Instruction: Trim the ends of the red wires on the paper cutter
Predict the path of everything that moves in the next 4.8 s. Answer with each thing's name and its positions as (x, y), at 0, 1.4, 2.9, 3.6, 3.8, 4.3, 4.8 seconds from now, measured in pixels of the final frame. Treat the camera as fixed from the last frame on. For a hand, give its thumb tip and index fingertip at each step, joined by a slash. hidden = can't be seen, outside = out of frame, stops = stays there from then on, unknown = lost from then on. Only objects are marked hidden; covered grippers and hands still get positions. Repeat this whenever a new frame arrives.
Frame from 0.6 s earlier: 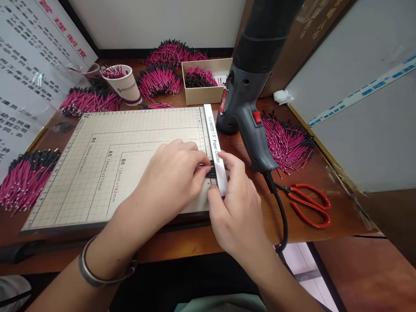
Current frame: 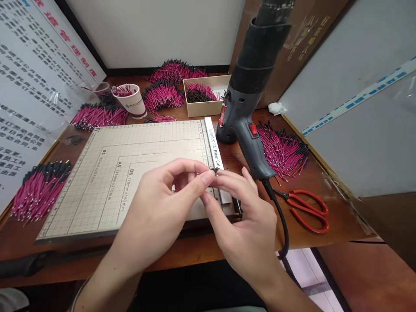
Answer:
bunch of red wires with black sleeves: hidden (178, 185) (186, 182) (194, 181) (190, 180) (195, 182) (192, 184)
single red wire: (212, 173) (166, 163) (151, 107) hidden hidden hidden hidden
left hand: (215, 171)/(212, 180) (49, 88)/(59, 92) (179, 188)/(184, 168) (200, 197)/(203, 175) (207, 203)/(207, 177) (209, 207)/(207, 177) (206, 204)/(211, 174)
right hand: (205, 191)/(205, 183) (164, 161)/(161, 170) (154, 104)/(160, 112) (214, 186)/(207, 169) (216, 181)/(207, 171) (218, 182)/(211, 180) (217, 180)/(209, 171)

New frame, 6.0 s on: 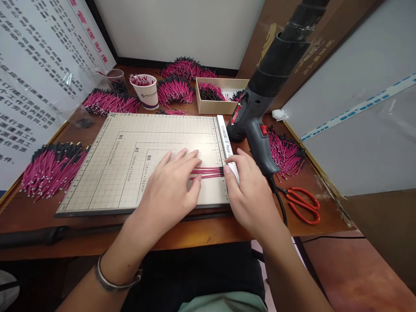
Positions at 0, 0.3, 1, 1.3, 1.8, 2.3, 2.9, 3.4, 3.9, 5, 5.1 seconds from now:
bunch of red wires with black sleeves: (207, 172) (203, 173) (201, 172) (200, 173) (200, 172) (198, 171) stops
left hand: (195, 172)/(201, 162) (196, 178)/(197, 162) (199, 189)/(200, 167) (196, 181)/(201, 168) (194, 172)/(199, 171) (194, 187)/(195, 169) (189, 177)/(191, 167) (200, 195)/(188, 166) (194, 192)/(188, 167) (195, 195)/(189, 171) (195, 195)/(190, 172)
right hand: (225, 168)/(220, 163) (183, 197)/(198, 160) (175, 209)/(201, 162) (180, 206)/(200, 163) (179, 209)/(201, 163) (178, 212)/(198, 165) (177, 213)/(198, 166) (180, 207)/(198, 165) (180, 206)/(198, 165) stops

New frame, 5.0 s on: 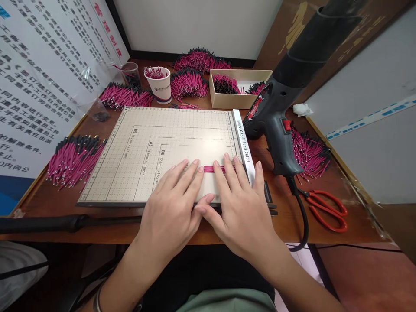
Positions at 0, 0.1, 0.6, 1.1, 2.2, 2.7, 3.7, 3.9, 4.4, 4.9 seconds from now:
bunch of red wires with black sleeves: (212, 169) (211, 169) (213, 170) (212, 170) (213, 169) (218, 170) (230, 170) stops
left hand: (210, 193)/(203, 168) (210, 194)/(204, 169) (215, 192)/(202, 162) (216, 192)/(195, 159) (210, 190)/(204, 164) (221, 195)/(218, 165) (245, 212)/(229, 168) (247, 215)/(229, 168) (252, 222)/(231, 169) (248, 218)/(231, 168)
right hand: (196, 200)/(213, 162) (195, 201)/(212, 162) (196, 201)/(213, 162) (197, 200)/(213, 162) (196, 202)/(212, 163) (202, 201)/(217, 159) (239, 163)/(241, 168) (239, 166)/(241, 170) (244, 166)/(238, 167) (240, 169)/(233, 163)

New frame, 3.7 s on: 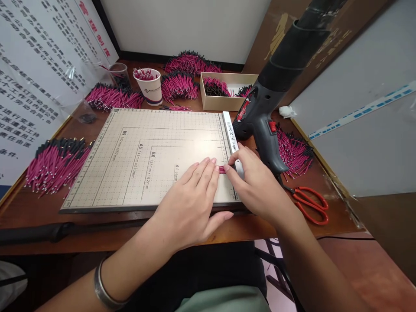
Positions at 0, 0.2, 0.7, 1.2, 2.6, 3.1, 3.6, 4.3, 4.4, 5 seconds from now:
left hand: (235, 210)/(219, 167) (237, 212)/(219, 168) (241, 219)/(221, 168) (238, 216)/(222, 168) (236, 221)/(221, 168) unknown
right hand: (228, 163)/(231, 168) (229, 165)/(230, 169) (234, 165)/(228, 167) (230, 168)/(223, 163) (226, 169)/(227, 168) (227, 165)/(231, 164) (227, 165)/(230, 162) (235, 177)/(229, 166) (235, 176)/(228, 165) (227, 170)/(228, 166)

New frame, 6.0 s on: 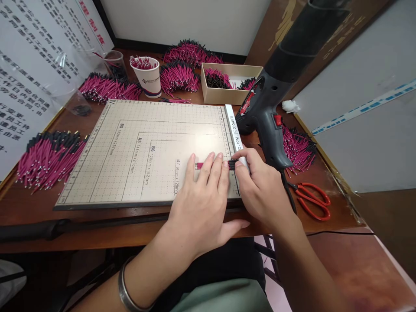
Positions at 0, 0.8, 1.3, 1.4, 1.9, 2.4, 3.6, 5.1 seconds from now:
bunch of red wires with black sleeves: (216, 165) (217, 165) (230, 163) (230, 163) (219, 165) (221, 165) (225, 165) (225, 165)
left hand: (250, 217)/(228, 162) (251, 222)/(227, 163) (252, 219)/(227, 161) (253, 220)/(227, 161) (239, 202)/(213, 159) (242, 221)/(215, 163) (238, 223)/(223, 166) (237, 223)/(224, 165)
right hand: (239, 163)/(232, 161) (239, 163)/(231, 161) (229, 161)/(225, 161) (227, 161)/(224, 163) (228, 160)/(224, 163) (241, 151)/(237, 151) (235, 153)/(236, 137) (236, 159)/(234, 142)

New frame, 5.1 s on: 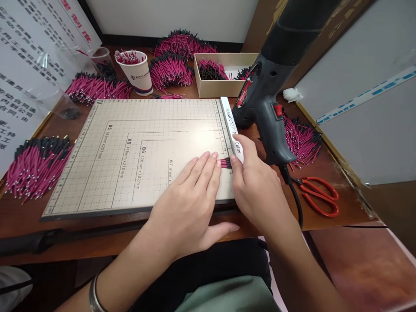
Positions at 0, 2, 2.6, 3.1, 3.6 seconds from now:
bunch of red wires with black sleeves: (223, 163) (212, 164) stops
left hand: (238, 225)/(221, 163) (189, 187)/(187, 152) (191, 186)/(184, 154) (190, 187)/(182, 154) (190, 187)/(188, 153)
right hand: (234, 156)/(232, 137) (331, 131)/(327, 112) (264, 139)/(272, 103) (266, 139)/(271, 103) (314, 76)/(287, 72)

